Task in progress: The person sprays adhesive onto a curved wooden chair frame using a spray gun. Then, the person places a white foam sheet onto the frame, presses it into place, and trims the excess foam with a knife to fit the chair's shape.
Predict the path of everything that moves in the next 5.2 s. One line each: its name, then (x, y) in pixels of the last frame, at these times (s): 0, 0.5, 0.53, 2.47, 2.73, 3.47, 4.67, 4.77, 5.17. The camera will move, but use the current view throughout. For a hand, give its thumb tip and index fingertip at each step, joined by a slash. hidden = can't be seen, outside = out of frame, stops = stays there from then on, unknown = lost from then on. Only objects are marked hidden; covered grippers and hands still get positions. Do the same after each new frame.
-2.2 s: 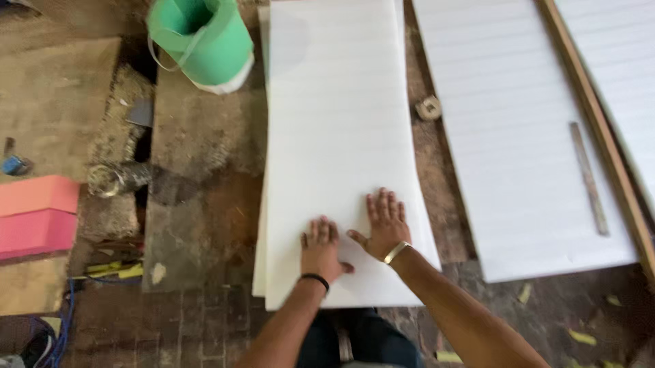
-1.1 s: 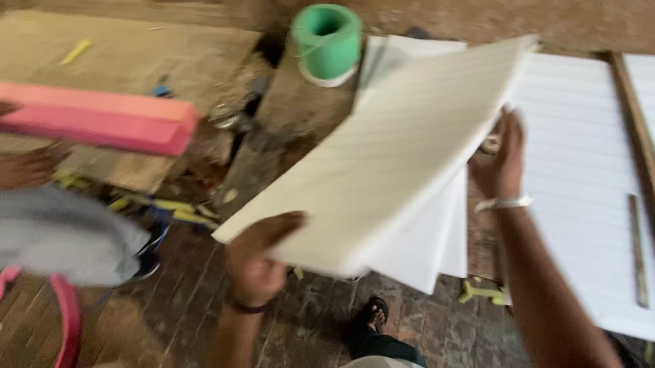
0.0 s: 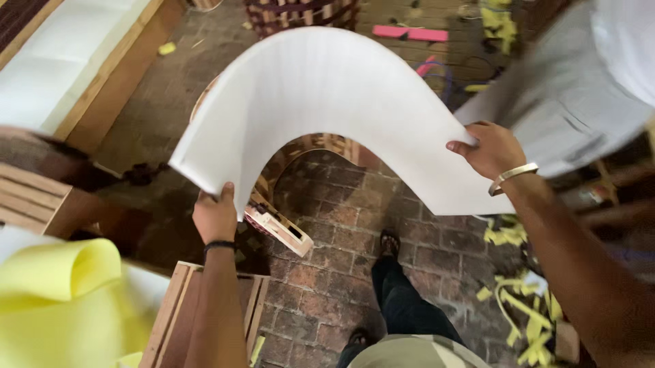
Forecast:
white foam sheet: (322, 87) (306, 52) (305, 51) (309, 78) (313, 79) (322, 84) (295, 83) stops
left hand: (231, 184)/(221, 190) (260, 120)/(256, 137) (261, 119)/(255, 135) (241, 116)/(223, 119) (245, 117)/(225, 122) (229, 138)/(227, 136) (240, 130)/(224, 134) (238, 130)/(223, 135) (232, 130)/(220, 135)
right hand: (447, 147)/(463, 140) (391, 91)/(399, 90) (388, 91)/(395, 89) (371, 88)/(376, 81) (366, 85)/(372, 76) (363, 80)/(367, 67) (349, 80)/(344, 62) (345, 82)/(341, 65) (331, 87)/(323, 74)

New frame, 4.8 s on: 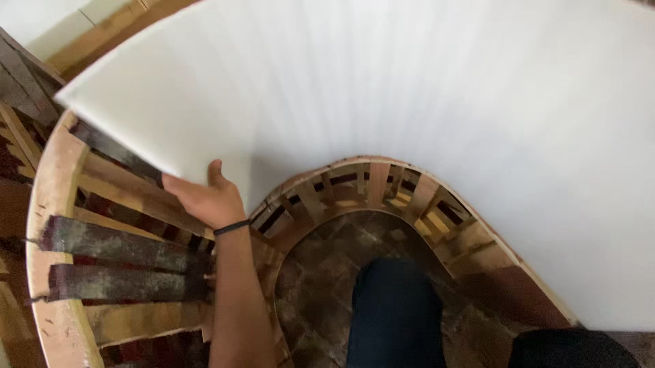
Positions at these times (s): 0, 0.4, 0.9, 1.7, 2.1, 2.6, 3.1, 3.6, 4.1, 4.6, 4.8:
white foam sheet: (399, 77) (387, 70) (403, 57) (402, 53) (396, 59) (372, 69) (372, 54) (395, 58) (409, 54) (468, 88) (514, 95)
left hand: (213, 155)/(159, 160) (212, 145)/(168, 152) (230, 134)/(179, 130) (216, 121)/(163, 106) (251, 162)/(181, 157) (250, 162)/(196, 160) (245, 143)/(181, 146) (346, 34)/outside (416, 36)/outside (446, 45)/outside (502, 38)/outside
right hand: (566, 126)/(574, 67) (510, 128)/(503, 78) (416, 139)/(392, 106) (409, 143)/(381, 133) (406, 143)/(371, 124) (347, 147)/(327, 132) (354, 150)/(324, 147) (361, 142)/(339, 128) (439, 127)/(419, 96) outside outside

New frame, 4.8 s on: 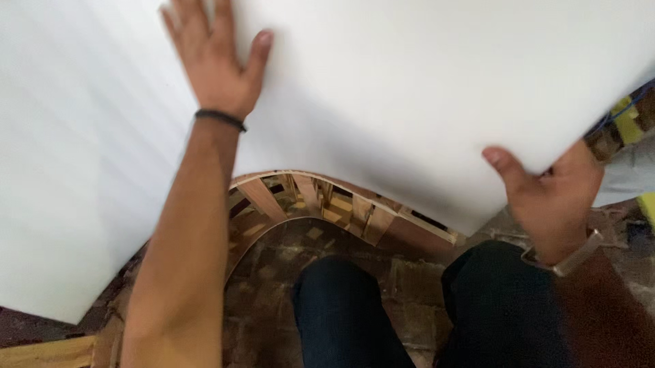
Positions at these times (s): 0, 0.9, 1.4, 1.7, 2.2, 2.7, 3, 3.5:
white foam sheet: (297, 82) (319, 93) (319, 90) (309, 79) (258, 75) (235, 80) (225, 74) (247, 76)
left hand: (268, 33)/outside (272, 27)/outside (404, 178)/(363, 153) (443, 207)/(383, 175) (429, 205)/(382, 175) (357, 169)/(297, 139) (298, 103)/(242, 79) (287, 36)/outside
right hand: (487, 151)/(506, 148) (487, 185)/(508, 159) (489, 190)/(509, 165) (495, 169)/(506, 153) (427, 230)/(432, 212) (368, 203)/(360, 162) (362, 197)/(354, 150) (359, 194)/(354, 154)

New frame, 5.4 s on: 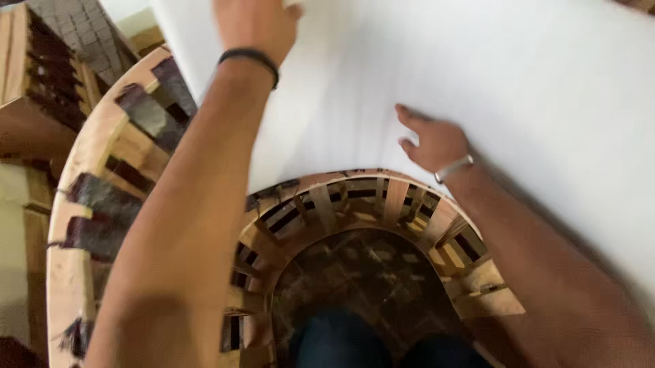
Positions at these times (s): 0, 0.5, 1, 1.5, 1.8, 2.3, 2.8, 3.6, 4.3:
white foam sheet: (420, 82) (404, 82) (425, 76) (475, 121) stops
right hand: (400, 142)/(399, 105) (404, 148)/(402, 106) (386, 153)/(386, 109) (426, 303)/(416, 240) unknown

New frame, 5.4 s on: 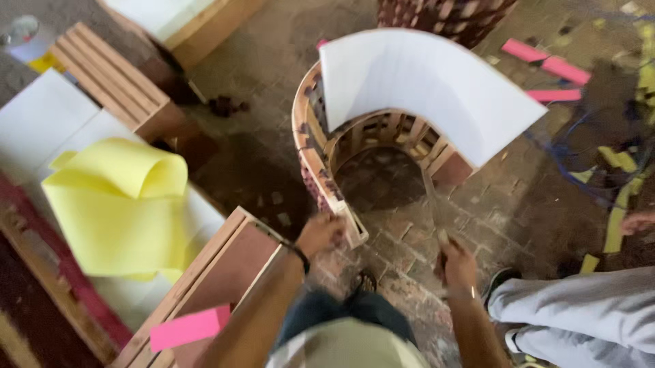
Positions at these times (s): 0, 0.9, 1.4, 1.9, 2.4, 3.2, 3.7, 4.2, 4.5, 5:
white foam sheet: (425, 77) (425, 77) (425, 77) (425, 77) (417, 67) (412, 72) (436, 70) (433, 76) (423, 88) (427, 94)
long flat metal knife: (434, 210) (355, 52) (348, 60) (360, 51) (372, 27) (371, 60) (409, 66) (377, 53) (371, 43) (384, 75)
left hand: (342, 221)/(344, 221) (238, 40)/(243, 48) (279, 5)/(283, 14) outside/(334, 5) outside (413, 31)/(414, 29) (424, 23)/(426, 31) (430, 32)/(434, 39) (397, 40)/(403, 59) (374, 73)/(378, 88)
right hand: (443, 243)/(439, 235) (345, 62)/(353, 63) (338, 67)/(342, 71) (351, 51)/(351, 53) (358, 31)/(360, 36) (341, 62)/(340, 65) (382, 70)/(385, 71) (354, 56)/(354, 60) (349, 46)/(347, 50) (360, 64)/(360, 74)

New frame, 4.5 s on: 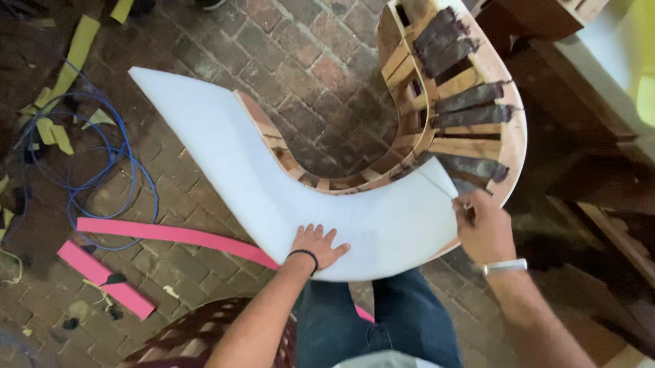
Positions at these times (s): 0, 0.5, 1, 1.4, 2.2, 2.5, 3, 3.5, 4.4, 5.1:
white foam sheet: (292, 210) (284, 209) (273, 221) (285, 218) (292, 216) (291, 219) (289, 217) (285, 213) (292, 214) (286, 211)
long flat metal knife: (438, 187) (399, 156) (400, 182) (434, 182) (435, 173) (385, 186) (385, 193) (390, 200) (461, 276) (421, 166)
left hand: (347, 249)/(333, 230) (375, 217)/(364, 205) (373, 201)/(366, 191) (376, 209)/(365, 199) (384, 216)/(373, 205) (382, 210)/(375, 200) (381, 207)/(374, 198) (380, 208)/(374, 197) (389, 226)/(381, 214) (396, 236)/(392, 224)
right hand: (459, 210)/(463, 204) (426, 192)/(425, 180) (412, 200)/(416, 199) (446, 213)/(454, 211) (443, 190)/(445, 184) (405, 202)/(405, 201) (406, 214)/(405, 212) (407, 220)/(407, 219) (508, 328)/(495, 290) (450, 219)/(449, 223)

